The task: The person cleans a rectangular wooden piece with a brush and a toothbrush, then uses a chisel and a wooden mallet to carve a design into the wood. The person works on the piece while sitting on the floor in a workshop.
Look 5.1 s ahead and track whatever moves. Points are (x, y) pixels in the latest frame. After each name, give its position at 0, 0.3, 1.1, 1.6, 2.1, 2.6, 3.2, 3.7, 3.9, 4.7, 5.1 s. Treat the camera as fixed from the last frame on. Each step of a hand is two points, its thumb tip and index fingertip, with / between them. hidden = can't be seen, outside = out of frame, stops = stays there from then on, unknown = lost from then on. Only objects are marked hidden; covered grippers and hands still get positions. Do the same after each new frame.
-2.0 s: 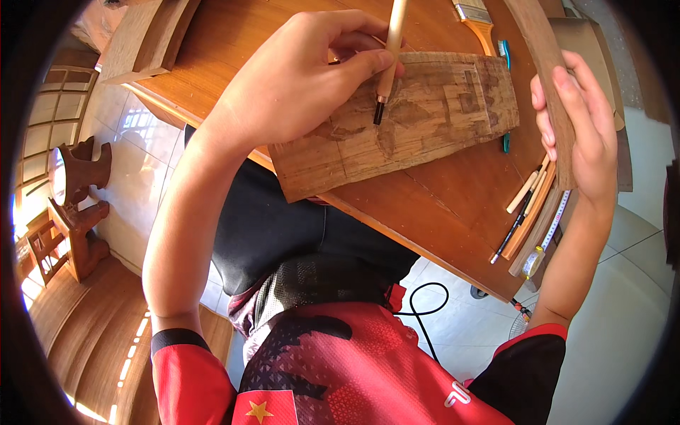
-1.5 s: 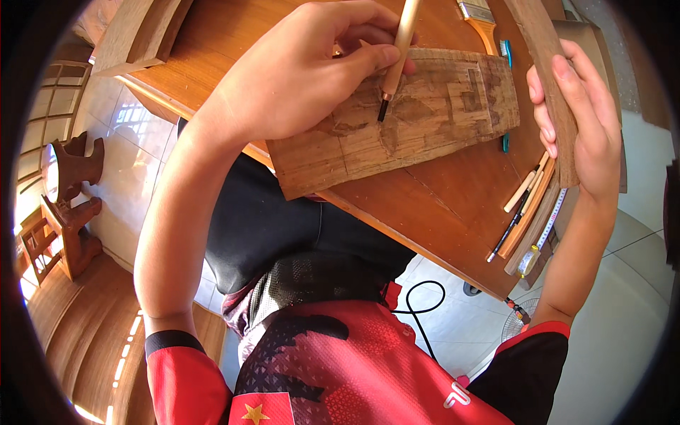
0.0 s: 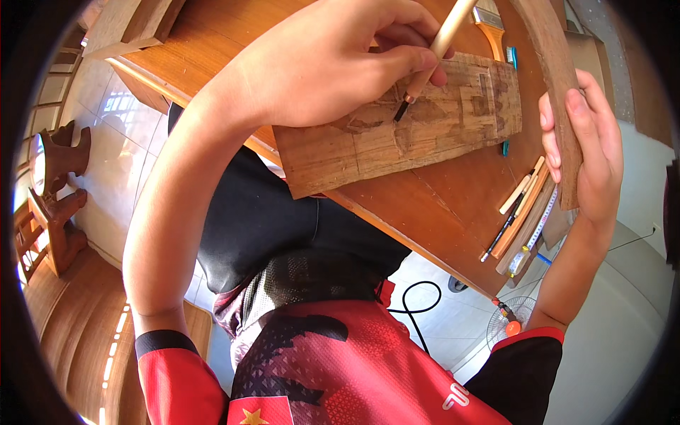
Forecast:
wood-handled chisel with dark blade: (437, 51) (440, 52) (451, 56) (457, 63) (458, 70) (459, 70) (453, 63) (448, 60) (438, 55) (431, 62) (431, 66)
long wooden stick used as a mallet: (557, 74) (563, 73) (558, 81) (567, 85) (572, 92) (553, 93) (555, 96) (540, 83) (531, 75) (537, 77) (535, 81)
left hand: (442, 62)/(438, 68) (445, 63)/(439, 71) (455, 67)/(456, 70) (460, 69)/(455, 77) (478, 65)/(477, 71) (476, 86)/(468, 83) (463, 69)/(447, 76) (455, 69)/(445, 66) (441, 68)/(430, 61) (442, 72)/(421, 72) (441, 81)/(439, 68)
right hand: (573, 88)/(544, 71) (578, 91)/(550, 72) (572, 109)/(548, 87) (579, 123)/(554, 107) (580, 143)/(556, 131) (566, 137)/(543, 122) (566, 115)/(542, 105) (552, 95)/(530, 86) (544, 82)/(520, 77) (545, 75)/(519, 68) (548, 87)/(519, 78)

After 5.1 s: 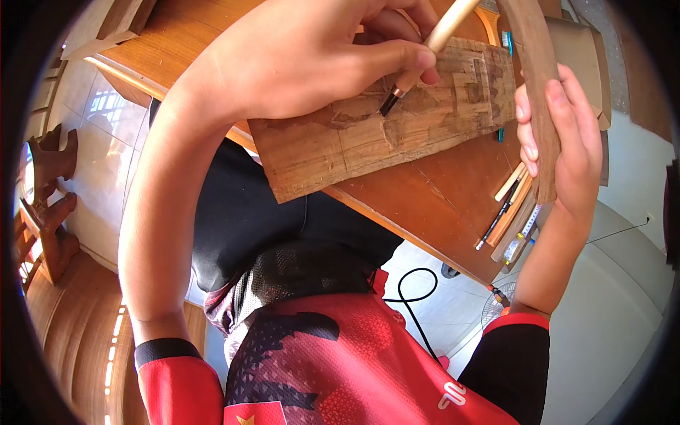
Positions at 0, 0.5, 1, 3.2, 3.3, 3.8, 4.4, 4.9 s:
wood-handled chisel with dark blade: (431, 47) (439, 50) (435, 54) (439, 92) (448, 97) (465, 117) (432, 80) (448, 82)
long wooden stick used as a mallet: (540, 69) (542, 73) (543, 76) (530, 123) (543, 122) (586, 136) (560, 135) (559, 137)
left hand: (443, 62)/(439, 50) (447, 69)/(440, 52) (443, 66)/(435, 59) (375, 104)/(408, 100) (390, 105)/(422, 101) (402, 117)/(436, 110) (405, 105)/(403, 67) (397, 94)/(436, 85)
right hand: (553, 77)/(522, 66) (558, 75)/(525, 65) (554, 75)/(523, 64) (533, 187)/(508, 171) (543, 201)/(519, 176) (552, 242)/(531, 204) (533, 233)/(518, 198) (534, 232)/(520, 201)

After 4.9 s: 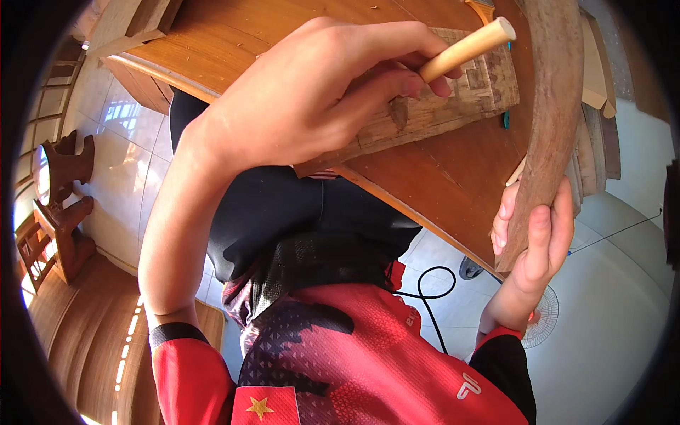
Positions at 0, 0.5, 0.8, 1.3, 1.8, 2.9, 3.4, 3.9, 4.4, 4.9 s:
wood-handled chisel with dark blade: (444, 64) (462, 85) (461, 90) (460, 90) (454, 93) (471, 92) (469, 85) (467, 84) (457, 70) (458, 73)
long wooden stick used as a mallet: (556, 108) (560, 108) (558, 109) (551, 110) (553, 110) (566, 115) (538, 120) (537, 114) (539, 95) (552, 99)
left hand: (399, 78)/(433, 68) (408, 88)/(453, 84) (407, 91)/(449, 90) (413, 95)/(450, 90) (413, 97)/(444, 89) (444, 91)/(465, 90) (438, 86)/(462, 80) (444, 87)/(467, 78) (443, 81)/(451, 66) (445, 83)/(454, 69)
right hand: (543, 202)/(527, 177) (543, 202)/(528, 175) (542, 205)/(526, 175) (535, 208)/(519, 178) (529, 221)/(519, 183) (549, 199)/(518, 173) (546, 189)/(512, 170) (547, 162)/(515, 149) (553, 118)/(518, 112) (563, 119)/(528, 110)

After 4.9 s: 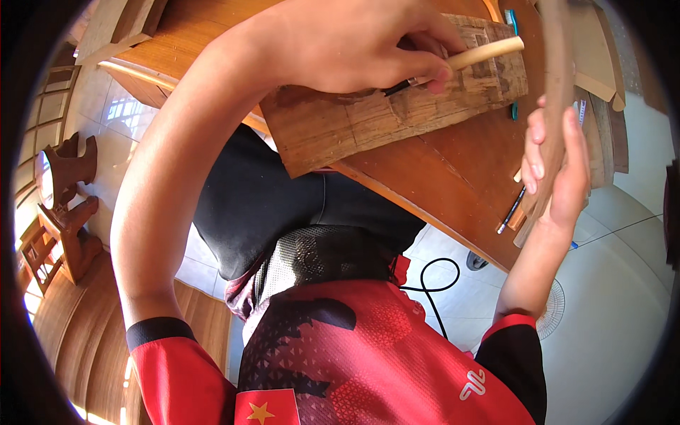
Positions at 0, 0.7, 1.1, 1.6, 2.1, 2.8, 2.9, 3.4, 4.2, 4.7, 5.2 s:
wood-handled chisel with dark blade: (457, 63) (450, 61) (450, 61) (449, 61) (447, 61) (397, 60) (364, 55) (394, 22) (383, 32) (375, 20) (365, 29)
long wooden stick used as a mallet: (559, 90) (536, 84) (542, 86) (527, 86) (548, 83) (541, 93) (543, 95) (529, 91) (517, 92) (516, 93) (544, 86)
left hand: (443, 74)/(453, 59) (442, 75)/(453, 57) (445, 74)/(450, 58) (447, 73)/(443, 57) (441, 73)/(427, 59) (379, 96)/(396, 83) (360, 99)/(373, 88) (385, 59)/(393, 32) (380, 81)/(371, 44) (392, 70)/(375, 30) (391, 76)/(366, 49)
right hand: (570, 112)/(534, 100) (565, 108)/(531, 103) (559, 107)/(527, 103) (551, 107)/(519, 106) (561, 109)/(530, 105) (558, 124)/(525, 121) (559, 123)/(525, 121) (546, 132)/(515, 133) (533, 135)/(508, 133) (531, 139)/(508, 136) (582, 141)/(549, 100)

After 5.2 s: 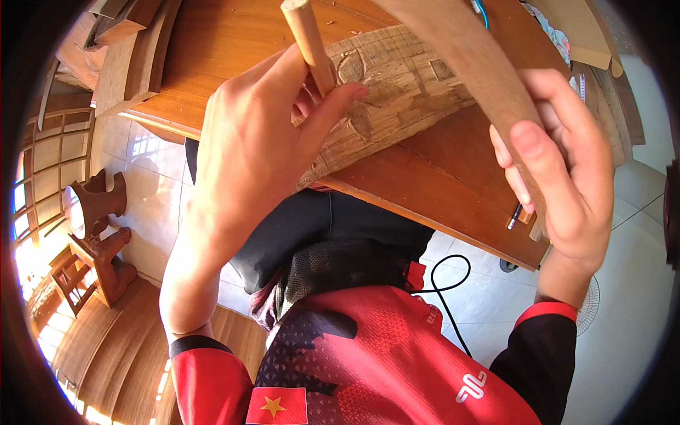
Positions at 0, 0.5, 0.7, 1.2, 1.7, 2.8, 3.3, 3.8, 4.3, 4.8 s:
wood-handled chisel with dark blade: (317, 62) (327, 62) (307, 70) (304, 86) (225, 140) (316, 4) stops
long wooden stick used as a mallet: (478, 64) (509, 55) (451, 49) (425, 32) (506, 84) (504, 126) stops
pale wood-handled carving chisel: hidden hidden hidden hidden hidden (556, 152) (556, 152) (556, 152) (552, 154) (581, 145)
left hand: (349, 95)/(323, 77) (350, 100)/(329, 94) (342, 101)/(320, 96) (345, 104)/(322, 106) (269, 128)/(266, 137) (301, 11)/(259, 30) (227, 108)/(207, 125) (232, 123)/(219, 139) (271, 136)/(256, 141) (286, 140)/(272, 139)
right hand: (529, 106)/(503, 77) (540, 121)/(524, 77) (513, 124)/(501, 77) (510, 136)/(496, 86) (524, 163)/(523, 150) (507, 140)/(506, 154) (513, 144)/(515, 162) (535, 118)/(544, 141) (545, 132)/(546, 135) (562, 142)/(568, 150)

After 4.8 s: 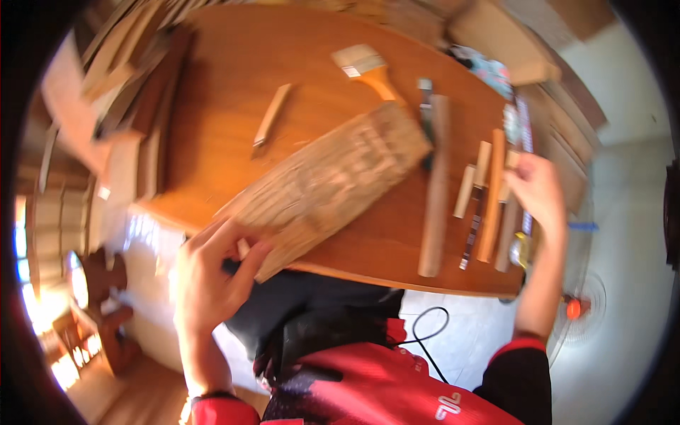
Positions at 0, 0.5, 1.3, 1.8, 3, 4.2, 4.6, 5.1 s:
long wooden stick used as a mallet: (437, 189) (437, 189) (437, 189) (482, 145) (300, 177) (340, 170) (323, 184) (329, 185)
pale wood-handled carving chisel: (509, 175) (269, 193) (256, 201) (252, 208) (264, 224) (252, 215) stops
left hand: (260, 242)/(251, 242) (301, 212)/(292, 188) (280, 215)/(281, 196) (276, 219)/(280, 208) (285, 230)/(282, 212) (281, 223)/(279, 212) stops
right hand: (502, 175)/(511, 179) (300, 186)/(296, 174) (427, 222)/(449, 227) (479, 222)/(473, 208) (416, 276)/(427, 232) (419, 265)/(433, 230) (411, 273)/(429, 235) (412, 273)/(428, 233)

